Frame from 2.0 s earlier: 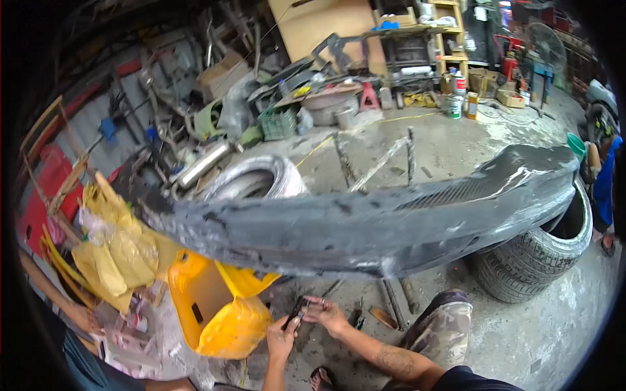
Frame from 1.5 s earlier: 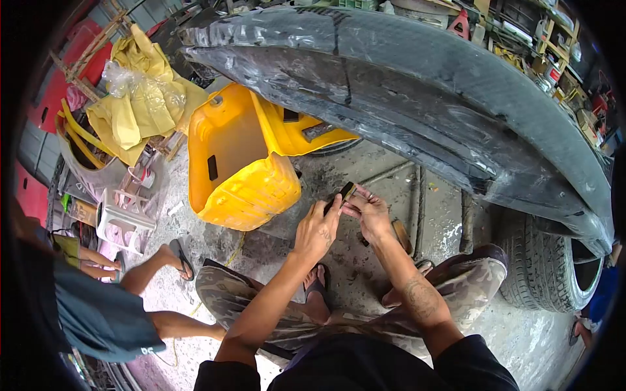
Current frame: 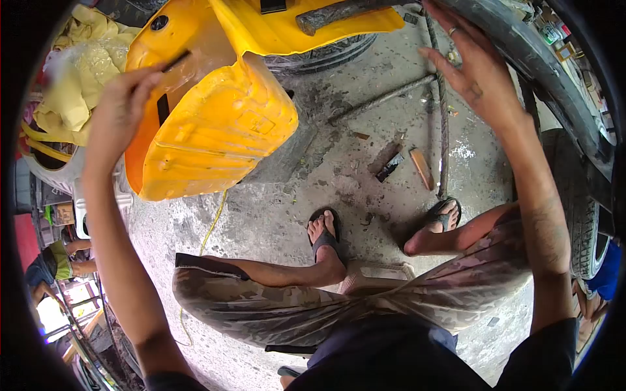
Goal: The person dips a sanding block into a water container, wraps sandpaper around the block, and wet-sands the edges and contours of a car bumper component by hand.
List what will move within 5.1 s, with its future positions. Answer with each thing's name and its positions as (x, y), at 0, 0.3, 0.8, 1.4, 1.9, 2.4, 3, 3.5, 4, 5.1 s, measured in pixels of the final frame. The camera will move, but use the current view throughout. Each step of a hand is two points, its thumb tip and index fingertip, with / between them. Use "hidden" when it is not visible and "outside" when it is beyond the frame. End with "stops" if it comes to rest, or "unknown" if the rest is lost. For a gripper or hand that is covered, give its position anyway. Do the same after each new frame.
black sandpaper-wrapped sanding block: (173, 63) (344, 9) outside outside (357, 1) (330, 29) outside hidden hidden outside
left hand: (156, 73)/(159, 64) (335, 11)/outside outside outside (362, 14)/(353, 15) (324, 14)/(334, 26) outside outside outside outside
right hand: (429, 56)/(435, 9) (435, 50)/(434, 4) (436, 51)/(442, 12) (436, 47)/(442, 6) (440, 56)/(445, 8) (428, 49)/(439, 13) (436, 52)/(437, 1) (429, 64)/(431, 14) (438, 75)/(427, 10) (440, 64)/(422, 2)

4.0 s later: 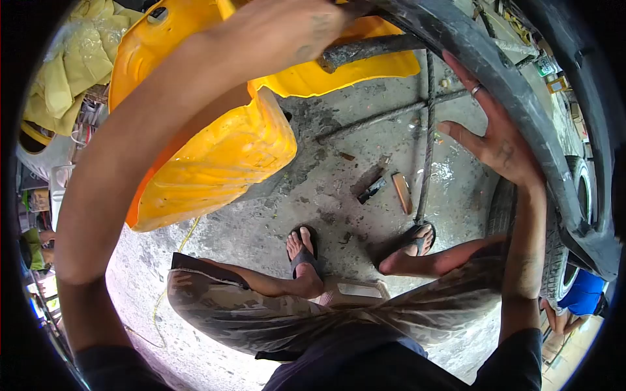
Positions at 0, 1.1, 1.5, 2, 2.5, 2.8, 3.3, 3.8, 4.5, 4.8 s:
black sandpaper-wrapped sanding block: hidden (334, 18) hidden hidden hidden (198, 27) (185, 50) (368, 5) (365, 6) (361, 5)
left hand: (334, 22)/(374, 13) (305, 26)/(326, 8) (335, 24)/(352, 15) (337, 25)/(355, 16) (347, 19)/(368, 7) (170, 35)/(190, 16) (157, 65)/(170, 49) (344, 12)/outside (333, 14)/(350, 2) (329, 13)/outside
right hand: (445, 130)/(451, 64) (451, 123)/(452, 61) (443, 131)/(454, 76) (445, 125)/(454, 65) (447, 128)/(454, 67) (457, 133)/(465, 80) (451, 129)/(459, 70) (458, 123)/(463, 57) (458, 125)/(465, 57) (468, 123)/(465, 49)

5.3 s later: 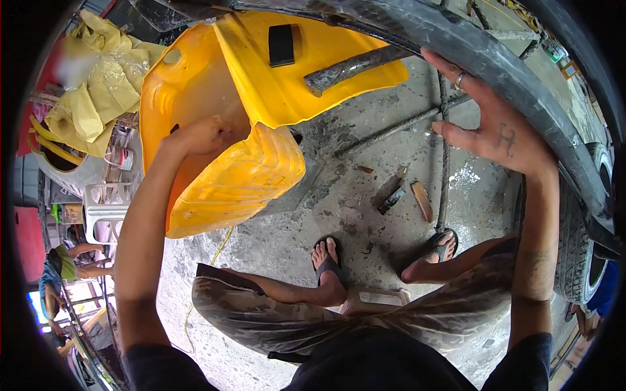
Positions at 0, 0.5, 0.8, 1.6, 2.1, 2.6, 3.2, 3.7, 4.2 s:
black sandpaper-wrapped sanding block: (332, 36) (341, 32) (338, 25) (229, 52) (198, 115) (364, 11) (335, 34) hidden hidden
left hand: (219, 138)/(229, 131) (314, 48)/(329, 29) (322, 55)/(345, 19) (196, 96)/(210, 57) (182, 118)/(189, 109) (326, 39)/(340, 14) (333, 62)/(339, 44) (303, 43)/(303, 29) (299, 31)/(302, 18)
right hand: (443, 127)/(426, 53) (444, 125)/(428, 54) (448, 122)/(432, 49) (448, 126)/(433, 53) (450, 126)/(432, 55) (465, 121)/(446, 48) (437, 132)/(431, 79) (406, 117)/(403, 80) (548, 170)/(547, 140)

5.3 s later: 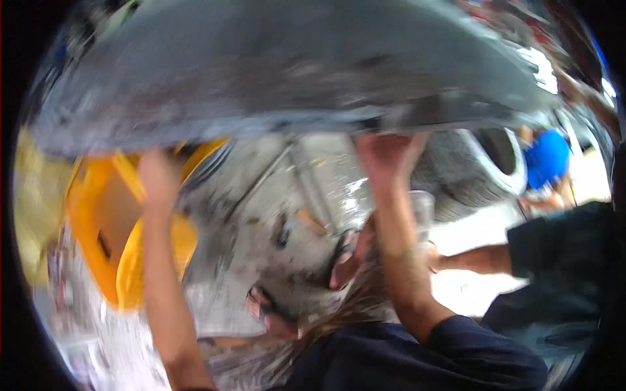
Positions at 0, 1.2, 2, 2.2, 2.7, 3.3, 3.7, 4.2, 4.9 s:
black sandpaper-wrapped sanding block: hidden (261, 202) (102, 215) (125, 225) (180, 170) (308, 132) (326, 135) (327, 157) (148, 208)
dark gray car bumper: (293, 68) (290, 30) (286, 54) (283, 55) (283, 55) (290, 41) (296, 35) (317, 31) (268, 68)
left hand: (174, 154)/(170, 149) (238, 208)/(245, 132) (100, 226)/(103, 207) (124, 225)/(127, 217) (178, 193)/(177, 163) (317, 135)/(301, 131) (331, 132)/(319, 132) (329, 165)/(317, 159) (163, 221)/(148, 200)
right hand: (428, 126)/(391, 107) (439, 89)/(402, 66) (425, 109)/(402, 83) (425, 108)/(404, 82) (427, 107)/(402, 84) (435, 103)/(404, 77) (438, 104)/(404, 75) (440, 101)/(406, 73) (424, 117)/(402, 96)

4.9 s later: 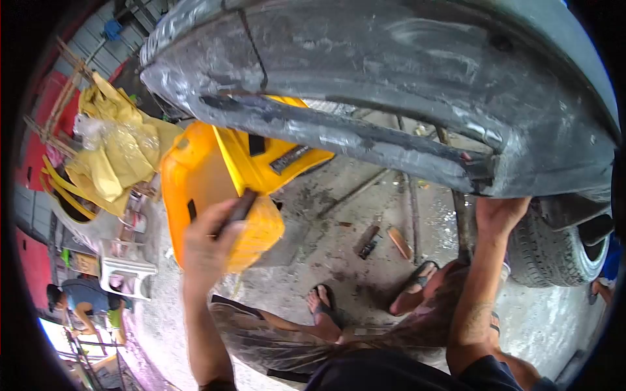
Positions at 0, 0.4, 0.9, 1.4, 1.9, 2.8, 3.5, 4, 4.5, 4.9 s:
black sandpaper-wrapped sanding block: (240, 209) (243, 189) (249, 164) (319, 172) (307, 168) (219, 196) (226, 203) (335, 188) (325, 179) (361, 186)
dark gray car bumper: (386, 78) (363, 94) (349, 99) (353, 107) (357, 104) (366, 90) (362, 90) (379, 100) (377, 109) (387, 112)
left hand: (250, 225)/(241, 200) (222, 208)/(224, 202) (248, 175)/(253, 160) (329, 170)/(331, 160) (291, 181)/(298, 160) (209, 197)/(206, 192) (224, 203)/(227, 191) (323, 188)/(319, 189) (325, 182)/(333, 155) (358, 184)/(366, 160)
right hand: (530, 182)/(515, 151) (531, 206)/(516, 177) (536, 193)/(510, 161) (537, 205)/(514, 165) (533, 199)/(511, 167) (532, 191)/(513, 165) (529, 183)/(509, 158) (529, 187)/(511, 157) (523, 198)/(504, 171) (525, 188)/(505, 160)

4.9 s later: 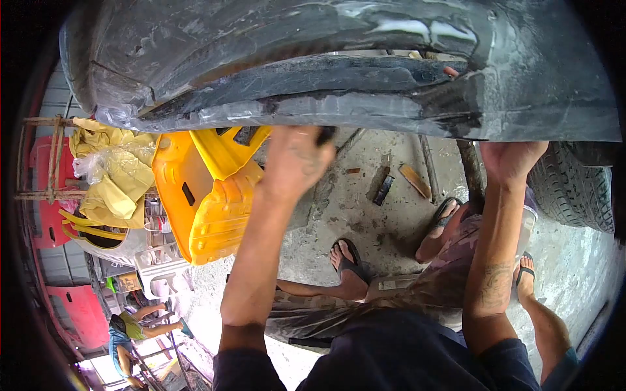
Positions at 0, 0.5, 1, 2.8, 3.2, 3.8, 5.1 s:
black sandpaper-wrapped sanding block: (326, 135) (336, 138) (290, 134) (276, 161) (301, 128) (360, 133) (318, 126)
dark gray car bumper: (333, 39) (335, 40) (339, 41) (306, 81) (314, 78) (325, 81) (331, 78)
left hand: (322, 133)/(322, 103) (326, 135)/(330, 100) (319, 137)/(316, 106) (269, 147)/(265, 118) (307, 120)/(301, 98) (333, 124)/(323, 108) (344, 122)/(330, 111)
right hand: (547, 108)/(511, 70) (547, 107)/(514, 65) (553, 109)/(517, 62) (562, 115)/(527, 66) (555, 106)/(527, 69) stops

